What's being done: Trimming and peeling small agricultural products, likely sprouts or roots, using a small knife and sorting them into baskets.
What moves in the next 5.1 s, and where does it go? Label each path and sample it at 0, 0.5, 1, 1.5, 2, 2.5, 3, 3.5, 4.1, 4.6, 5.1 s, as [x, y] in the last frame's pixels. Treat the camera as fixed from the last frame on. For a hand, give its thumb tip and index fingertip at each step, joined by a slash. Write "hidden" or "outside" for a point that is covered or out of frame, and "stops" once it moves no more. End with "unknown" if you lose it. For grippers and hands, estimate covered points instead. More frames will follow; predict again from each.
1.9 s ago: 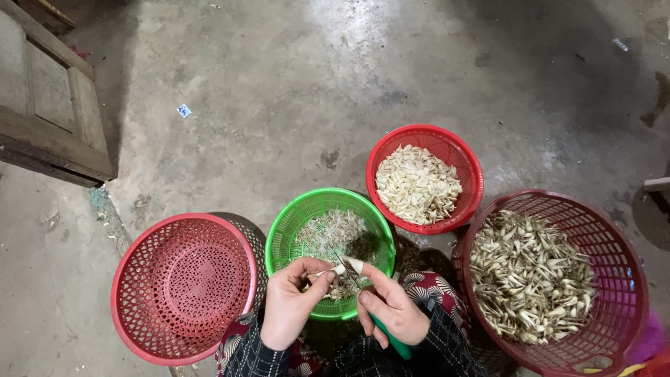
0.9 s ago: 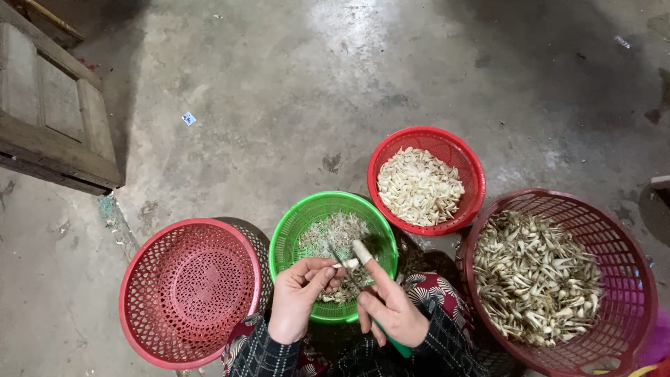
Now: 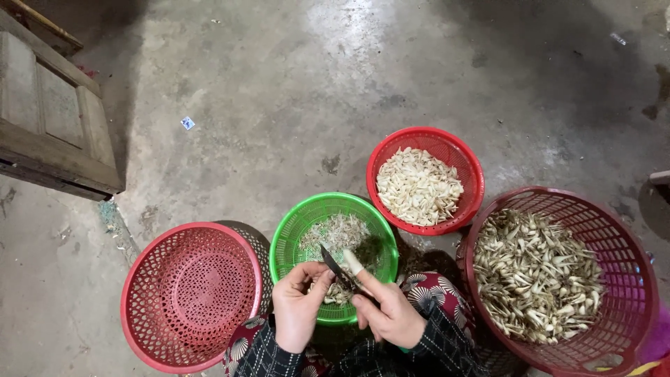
small green-handled knife: [361, 295] [362, 297] [364, 297] [377, 307] [382, 302] [374, 291] [360, 292] [359, 299] [370, 299] [360, 294] [364, 296]
right hand: [354, 300]/[348, 252] [356, 301]/[357, 246] [358, 300]/[356, 247] [363, 291]/[364, 236] [371, 285]/[360, 248] [365, 287]/[355, 248] [357, 296]/[341, 260] [355, 301]/[349, 251] [364, 291]/[351, 262] [352, 296]/[351, 244] [353, 299]/[353, 243]

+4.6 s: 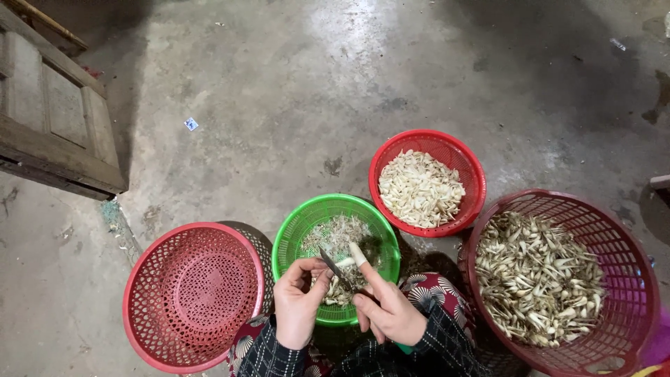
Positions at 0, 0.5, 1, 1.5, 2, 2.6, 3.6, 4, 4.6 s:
small green-handled knife: [362, 296] [366, 298] [370, 301] [380, 296] [369, 300] [366, 299] [364, 301] [369, 305] [385, 301]
right hand: [354, 298]/[353, 246] [355, 301]/[356, 245] [363, 293]/[353, 252] [367, 278]/[361, 240] [364, 295]/[351, 257] [361, 294]/[353, 250] [360, 297]/[347, 254] [359, 294]/[355, 249] [374, 276]/[364, 244]

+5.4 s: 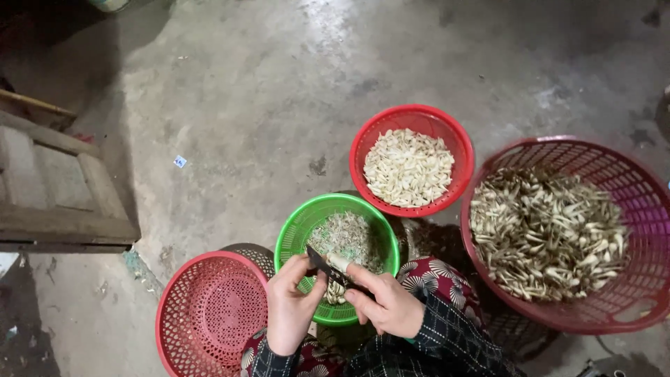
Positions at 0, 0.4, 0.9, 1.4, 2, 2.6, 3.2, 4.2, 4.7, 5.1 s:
small green-handled knife: [357, 288] [387, 280] [407, 291] [384, 279] [369, 284] [329, 315] outside [359, 308] [348, 297] [353, 316]
small bunch of unpeeled bulbs: hidden hidden hidden hidden [345, 251] hidden hidden [303, 277] [292, 277] [307, 284]
left hand: [322, 278]/[325, 266] [356, 268]/[357, 255] [347, 275]/[346, 276] [351, 296]/[345, 296] [342, 255]/[342, 251] [346, 238]/[341, 244] [337, 247]/[332, 241] [301, 281]/[301, 268] [304, 280]/[302, 270] [312, 292]/[314, 283]
right hand: [349, 294]/[334, 261] [377, 268]/[375, 230] [395, 267]/[394, 224] [375, 272]/[370, 230] [355, 283]/[352, 235] [316, 319]/[316, 317] outside/[280, 368] [345, 290]/[329, 262] [342, 288]/[323, 265] [340, 303]/[320, 273]

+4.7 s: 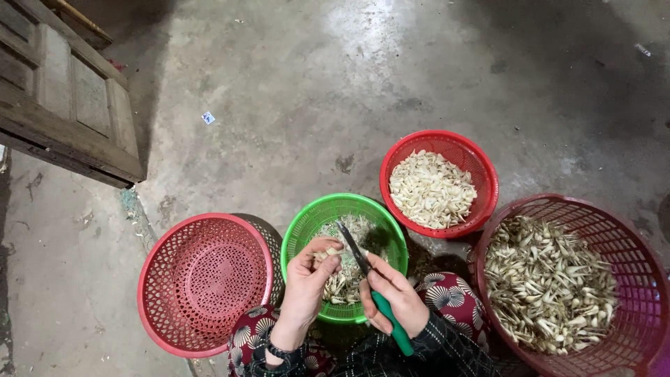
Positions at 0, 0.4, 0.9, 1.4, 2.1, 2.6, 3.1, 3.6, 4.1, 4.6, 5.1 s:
small green-handled knife: [375, 288] [376, 307] [372, 299] [372, 299] [374, 304] [363, 291] [364, 288] [379, 300] [381, 299] [379, 297] [374, 288]
small bunch of unpeeled bulbs: [328, 253] [337, 265] [338, 264] [337, 264] [338, 265] [342, 258] [340, 261] stops
left hand: [339, 259]/[339, 249] [340, 274]/[344, 266] [338, 272]/[340, 264] [337, 272]/[339, 266] [342, 270]/[344, 267] [335, 266]/[341, 260] [337, 268]/[343, 258] [337, 267]/[340, 261] [336, 270]/[339, 262] [334, 271]/[336, 264] [334, 272]/[337, 268]
right hand: [372, 277]/[355, 251] [367, 291]/[351, 258] [367, 288]/[350, 260] [367, 290]/[351, 261] [365, 291]/[355, 249] [358, 290]/[362, 238] [357, 289]/[362, 236] [365, 285]/[364, 239] [370, 282]/[364, 242] [366, 286]/[363, 241] [367, 286]/[359, 251]

